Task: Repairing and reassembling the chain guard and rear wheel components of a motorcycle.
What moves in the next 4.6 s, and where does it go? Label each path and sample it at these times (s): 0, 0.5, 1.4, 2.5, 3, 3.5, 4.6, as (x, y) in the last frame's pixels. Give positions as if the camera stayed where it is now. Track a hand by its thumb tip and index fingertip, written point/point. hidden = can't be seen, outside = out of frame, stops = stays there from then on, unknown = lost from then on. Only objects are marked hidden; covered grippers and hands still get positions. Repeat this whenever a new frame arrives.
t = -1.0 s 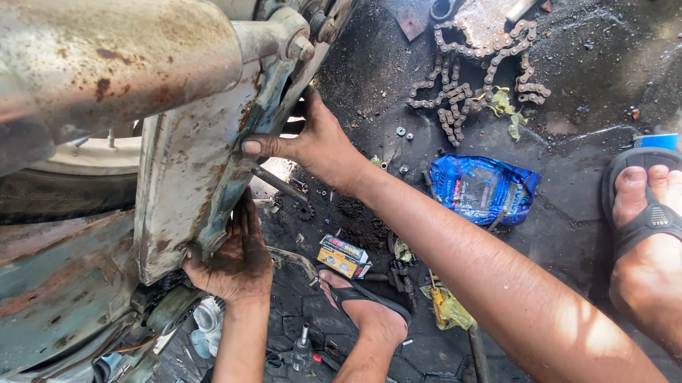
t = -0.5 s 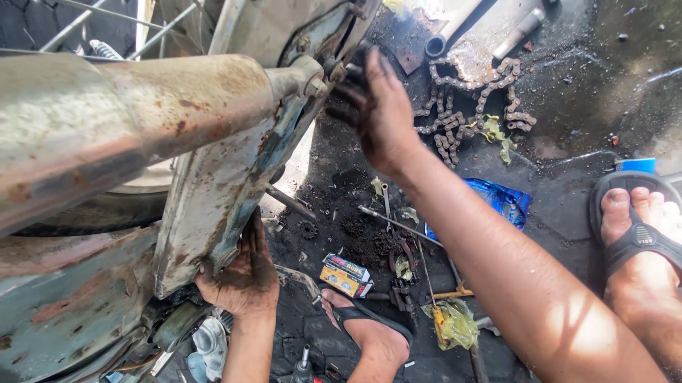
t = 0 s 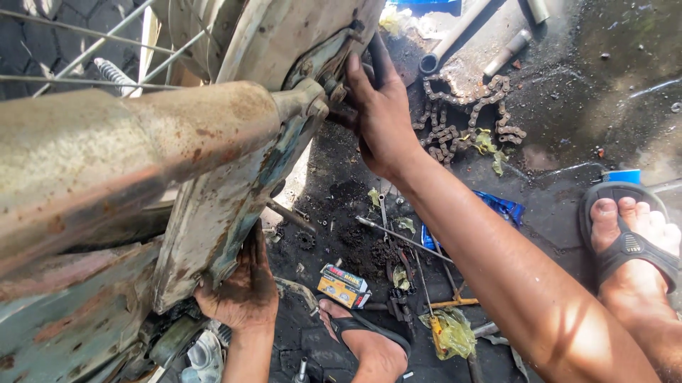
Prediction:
rusty metal chain guard: (240, 176) (239, 177) (242, 173) (242, 164) (241, 146) (234, 154) (221, 165)
left hand: (202, 277)/(216, 227) (203, 276)/(215, 227) (197, 277)/(215, 227) (255, 182)/(245, 133) (232, 172)/(241, 169) (229, 166)/(231, 132) (228, 174)/(226, 127)
right hand: (352, 62)/(368, 28) (361, 76)/(343, 57) (291, 141)/(325, 76) (296, 137)/(335, 65) (303, 129)/(344, 59) (409, 139)/(412, 130) (403, 173)/(405, 161)

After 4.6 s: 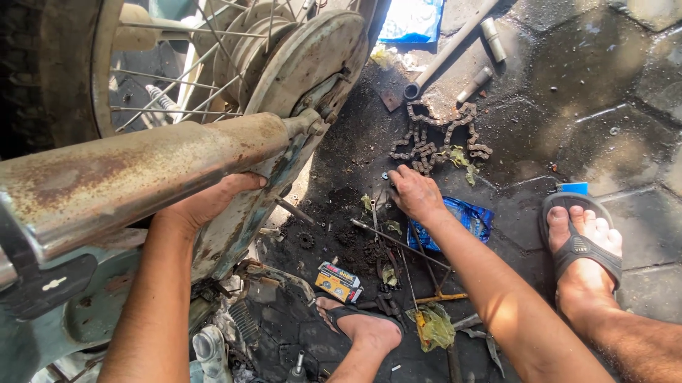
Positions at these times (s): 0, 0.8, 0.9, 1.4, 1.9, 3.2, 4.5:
rusty metal chain guard: (256, 179) (258, 190) (259, 191) (256, 190) (254, 192) (267, 169) (268, 169)
left hand: (261, 185)/(259, 152) (264, 185)/(257, 152) (263, 185)/(260, 152) (263, 182)/(259, 153) (263, 184)/(260, 153) (261, 181)/(257, 157) (263, 183)/(256, 166)
right hand: (391, 188)/(393, 179) (392, 177)/(393, 169) (392, 184)/(393, 175) (389, 187)/(394, 180) (394, 185)/(394, 181) (349, 114)/(349, 112) (342, 112)/(347, 110)

